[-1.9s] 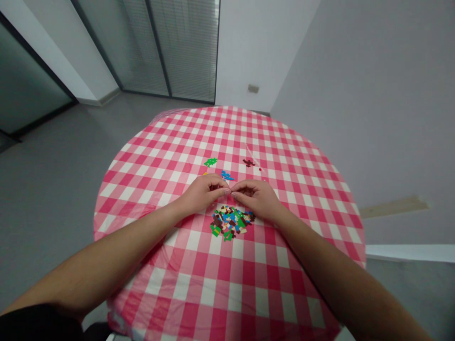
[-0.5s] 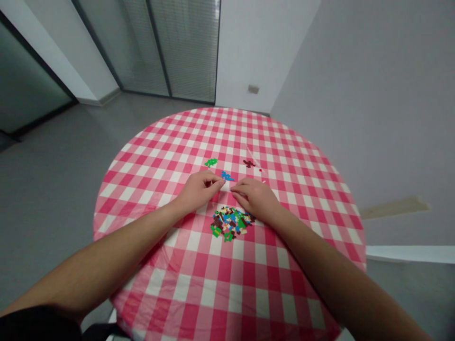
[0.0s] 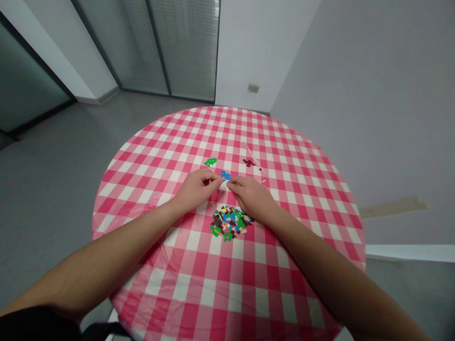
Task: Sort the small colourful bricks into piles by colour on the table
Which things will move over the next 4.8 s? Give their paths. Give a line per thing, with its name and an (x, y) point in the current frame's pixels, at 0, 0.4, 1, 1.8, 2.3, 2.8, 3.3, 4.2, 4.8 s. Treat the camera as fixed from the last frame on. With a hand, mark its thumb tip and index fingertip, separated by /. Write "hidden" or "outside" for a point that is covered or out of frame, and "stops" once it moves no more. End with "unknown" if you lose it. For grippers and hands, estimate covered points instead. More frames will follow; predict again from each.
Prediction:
small blue brick: hidden hidden hidden (243, 204) (242, 190) (231, 193) stops
left hand: (222, 180)/(223, 186) (220, 194)/(229, 198) (220, 201)/(230, 206) (220, 200)/(229, 206) (226, 194)/(231, 196) (231, 192)/(232, 196) (229, 192)/(231, 196) (230, 192)/(232, 191) (230, 190)/(230, 192)
right hand: (236, 192)/(226, 188) (235, 194)/(227, 192) (257, 212)/(247, 215) (245, 207)/(243, 207) (243, 189)/(239, 189) (236, 193)/(229, 193) stops

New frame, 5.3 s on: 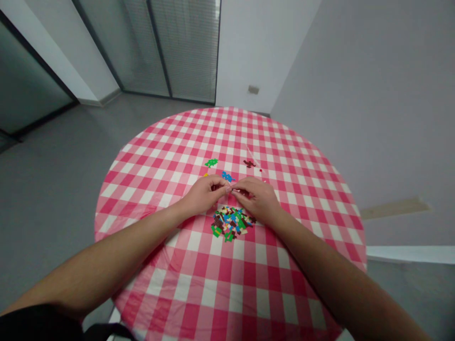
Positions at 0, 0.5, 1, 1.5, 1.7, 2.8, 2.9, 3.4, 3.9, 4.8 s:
tiny green brick: hidden hidden hidden hidden hidden (235, 193) (235, 193) (233, 193) (235, 192) (207, 169)
left hand: (231, 187)/(230, 193) (221, 189)/(221, 195) (219, 195)/(221, 200) (224, 196)/(226, 201) (227, 200)/(229, 204) (231, 194)/(234, 195) (231, 193)/(233, 195) (233, 192)/(233, 195) (232, 192)/(235, 193) (203, 169)/(203, 175)
right hand: (234, 191)/(230, 190) (237, 192)/(232, 191) (236, 193)/(229, 189) (245, 206)/(239, 210) (246, 209)/(240, 213) (236, 196)/(242, 191) (236, 196)/(241, 191) (234, 196)/(239, 193) (233, 194)/(239, 192) (236, 192)/(239, 190)

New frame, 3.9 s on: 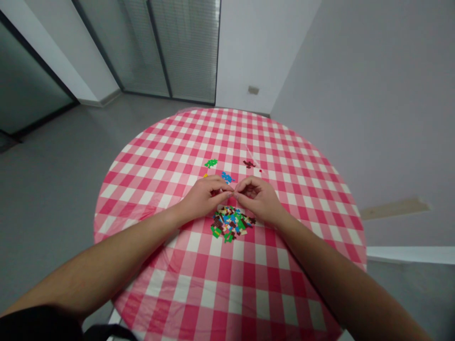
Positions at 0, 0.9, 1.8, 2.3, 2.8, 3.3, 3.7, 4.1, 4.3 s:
tiny green brick: (234, 192) (207, 170) stops
left hand: (231, 193)/(234, 194) (203, 170)/(203, 175) (203, 170)/(205, 173) (204, 170)/(206, 170) (204, 169)/(204, 172) (201, 167)/(202, 170) (201, 170)/(203, 173) (204, 168)/(201, 173) (205, 169)/(203, 173)
right hand: (232, 195)/(238, 193) (235, 193)/(238, 190) (238, 192)/(238, 188) (237, 201)/(235, 199) (247, 224)/(241, 222) stops

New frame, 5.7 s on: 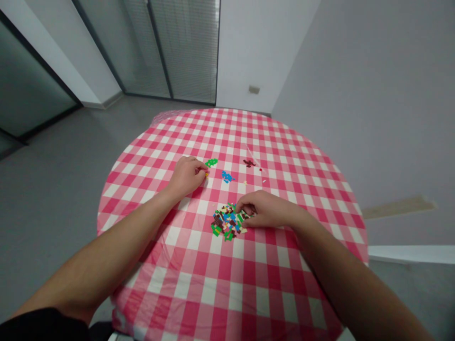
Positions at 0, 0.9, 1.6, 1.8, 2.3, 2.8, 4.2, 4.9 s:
long green brick: (240, 210) (238, 184) (235, 185) (234, 185) (232, 184) (225, 175) (207, 165) hidden
left hand: (203, 170)/(208, 171) (225, 185)/(229, 182) (231, 185)/(230, 185) (230, 184)/(230, 186) (231, 186)/(231, 183) (222, 177)/(223, 176) (202, 166)/(205, 163) (211, 170)/(215, 170)
right hand: (247, 223)/(237, 216) (240, 187)/(248, 185) (235, 189)/(237, 184) (235, 189)/(233, 186) (235, 185)/(236, 193) (236, 185)/(233, 184) (249, 211)/(247, 213) (249, 213)/(244, 219)

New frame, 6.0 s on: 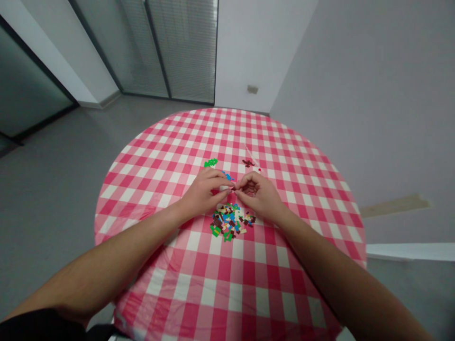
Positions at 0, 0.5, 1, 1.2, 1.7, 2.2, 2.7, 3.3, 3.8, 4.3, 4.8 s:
dark red brick: (234, 189) (234, 189) (233, 188) (233, 187) (258, 169) (253, 173) (251, 166) stops
tiny dark red brick: hidden hidden hidden hidden hidden hidden hidden hidden (246, 214) (235, 192) (233, 192)
right hand: (235, 192)/(240, 188) (235, 188)/(240, 186) (235, 190)/(239, 188) (235, 190)/(234, 187) (261, 171)/(259, 170) (258, 174)/(253, 174) (253, 174)/(248, 171) (252, 196)/(247, 199) (253, 212)/(246, 218) (235, 195)/(239, 192) (233, 192)/(241, 189)

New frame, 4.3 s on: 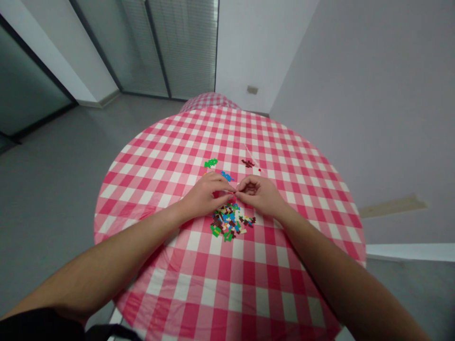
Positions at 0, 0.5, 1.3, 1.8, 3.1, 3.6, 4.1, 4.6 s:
tiny dark red brick: (235, 192) (234, 192) (235, 188) (253, 175) (250, 173) (249, 173) (250, 173) (248, 168)
left hand: (232, 195)/(236, 193) (231, 193)/(233, 194) (230, 188)/(232, 190) (229, 186)/(229, 192) stops
right hand: (236, 195)/(239, 192) (233, 192)/(242, 189) (241, 188)/(238, 188) (257, 176)/(255, 176) (253, 175)/(249, 173) (251, 173)/(249, 175) (251, 173)/(249, 175) (249, 177)/(245, 177)

